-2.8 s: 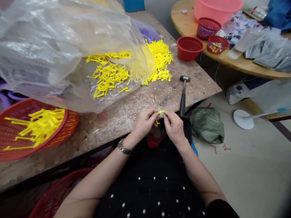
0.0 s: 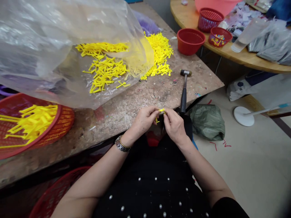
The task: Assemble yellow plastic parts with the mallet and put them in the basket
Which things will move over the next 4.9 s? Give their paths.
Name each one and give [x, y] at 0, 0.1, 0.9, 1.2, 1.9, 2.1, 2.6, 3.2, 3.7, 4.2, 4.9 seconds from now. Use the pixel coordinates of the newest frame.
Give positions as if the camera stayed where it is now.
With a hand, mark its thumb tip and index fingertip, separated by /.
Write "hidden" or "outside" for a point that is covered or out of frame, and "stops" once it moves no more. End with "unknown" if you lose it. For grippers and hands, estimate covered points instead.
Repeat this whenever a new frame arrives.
black-handled mallet: [184, 90] [184, 90] [184, 90] [184, 90] [184, 90] [184, 90] [184, 90] [184, 90] [189, 91] [185, 99] [173, 108]
yellow plastic assembly: [161, 111] [161, 111] [161, 115] [161, 116] [162, 115] [162, 114] [157, 107] [153, 101] [155, 101] stops
left hand: [160, 112]/[161, 116] [160, 112]/[161, 116] [159, 116]/[161, 120] [160, 116]/[160, 121] [160, 116]/[162, 117] [160, 118]/[162, 118] [152, 111]/[152, 116] [149, 102]/[148, 105] [151, 102]/[150, 105] [150, 103]/[149, 106] [147, 103]/[148, 106]
right hand: [166, 115]/[160, 112] [166, 115]/[161, 112] [165, 119]/[159, 113] [165, 120]/[160, 115] [165, 120]/[161, 115] [166, 118]/[164, 113] [172, 115]/[170, 110] [185, 105]/[184, 107] [192, 105]/[189, 106] [185, 119]/[183, 113] [184, 129]/[182, 113]

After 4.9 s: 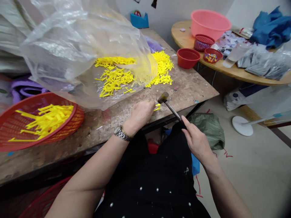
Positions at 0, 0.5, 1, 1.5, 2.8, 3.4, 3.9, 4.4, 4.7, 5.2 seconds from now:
black-handled mallet: [174, 112] [178, 110] [184, 109] [183, 109] [177, 113] [181, 111] [187, 109] [192, 106] [190, 102] [188, 103]
yellow plastic assembly: [157, 107] [158, 107] [158, 108] [158, 108] [158, 109] [158, 109] [154, 107] [147, 103] [121, 98] hidden
left hand: [151, 107]/[152, 110] [151, 107]/[151, 109] [153, 107]/[152, 110] [153, 108]/[152, 111] [152, 110]/[152, 112] [152, 110]/[152, 113] [150, 108]/[151, 110] [140, 106]/[142, 110] [111, 104]/[115, 109] [2, 115]/[17, 116]
right hand: [184, 130]/[182, 116] [186, 129]/[185, 115] [188, 131]/[187, 116] [190, 131]/[190, 115] [187, 133]/[186, 118] [186, 132]/[186, 117] [190, 125]/[191, 113] [190, 111]/[192, 103] [187, 105]/[190, 98] [190, 108]/[192, 103]

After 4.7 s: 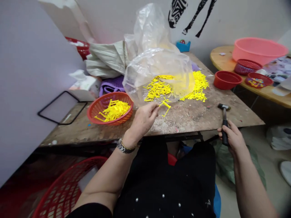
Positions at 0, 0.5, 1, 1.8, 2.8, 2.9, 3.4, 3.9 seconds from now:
black-handled mallet: [225, 122] [221, 123] [222, 115] stops
yellow plastic assembly: hidden hidden hidden hidden [195, 130] [194, 129] [193, 123] [189, 115]
left hand: [158, 108]/[159, 112] [103, 101]/[106, 103] [157, 104]/[159, 104] unknown
right hand: [221, 125]/[224, 119] [223, 129]/[226, 124] [219, 136]/[224, 128] [212, 135]/[215, 128] [199, 131]/[196, 131] [198, 130]/[195, 129] [196, 124]/[197, 128] [193, 115]/[192, 119]

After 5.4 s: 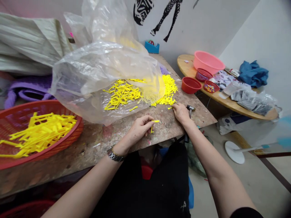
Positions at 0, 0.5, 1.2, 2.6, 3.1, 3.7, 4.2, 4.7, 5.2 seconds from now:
yellow plastic assembly: [156, 122] [155, 123] [154, 122] [167, 137] [168, 138] [170, 139] [171, 141] [173, 143] [174, 144]
thin yellow plastic rod: [170, 108] [171, 108] [173, 107] [168, 137] [165, 137] [173, 140] [177, 143] [177, 145] hidden
left hand: [156, 123]/[155, 124] [156, 123]/[155, 124] [154, 123]/[153, 124] [167, 138]/[165, 139] unknown
right hand: [174, 108]/[172, 107] [174, 108]/[173, 109] [177, 109]/[174, 109] [169, 139]/[164, 138] [167, 140]/[164, 136] [175, 145]/[171, 141] [179, 147]/[175, 142] stops

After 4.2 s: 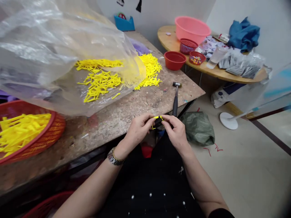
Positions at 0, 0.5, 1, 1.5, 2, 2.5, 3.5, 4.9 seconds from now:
black-handled mallet: [176, 99] [176, 99] [176, 99] [176, 99] [176, 99] [176, 99] [176, 99] [184, 99]
yellow plastic assembly: [156, 118] [158, 119] [159, 120] [159, 121] [159, 121] [160, 122] [160, 118] [150, 106]
left hand: [155, 119]/[157, 122] [157, 120]/[158, 124] [157, 121]/[158, 125] [157, 122]/[158, 127] [159, 122]/[159, 127] [158, 122]/[160, 128] [157, 121]/[158, 125] [147, 106]/[147, 109]
right hand: [164, 122]/[159, 117] [164, 123]/[159, 118] [164, 124]/[158, 118] [164, 125]/[158, 120] [165, 125]/[159, 120] [165, 126]/[159, 122] [165, 123]/[164, 118] [182, 113]/[180, 112]

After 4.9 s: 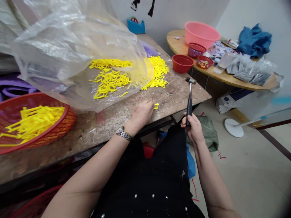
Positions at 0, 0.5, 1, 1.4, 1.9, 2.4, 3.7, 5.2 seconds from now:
black-handled mallet: [190, 101] [176, 111] [170, 115] [170, 114] [174, 112] [179, 110] [184, 106] [181, 103]
yellow plastic assembly: [156, 106] [156, 106] [155, 106] [155, 106] [156, 106] [155, 106] [159, 105] [167, 118]
thin yellow plastic rod: hidden hidden hidden hidden hidden hidden [158, 111] [169, 126]
left hand: [153, 106]/[152, 109] [153, 107]/[153, 110] [152, 107]/[153, 109] [151, 107]/[152, 110] [151, 107]/[152, 110] [151, 107]/[152, 110] [155, 106]/[156, 110] [163, 123]/[163, 127]
right hand: [188, 116]/[185, 114] [182, 129]/[181, 118] [178, 133]/[176, 120] [180, 133]/[178, 118] [181, 132]/[181, 117] [183, 132]/[184, 116] [185, 110]/[183, 106] [172, 119]/[169, 118]

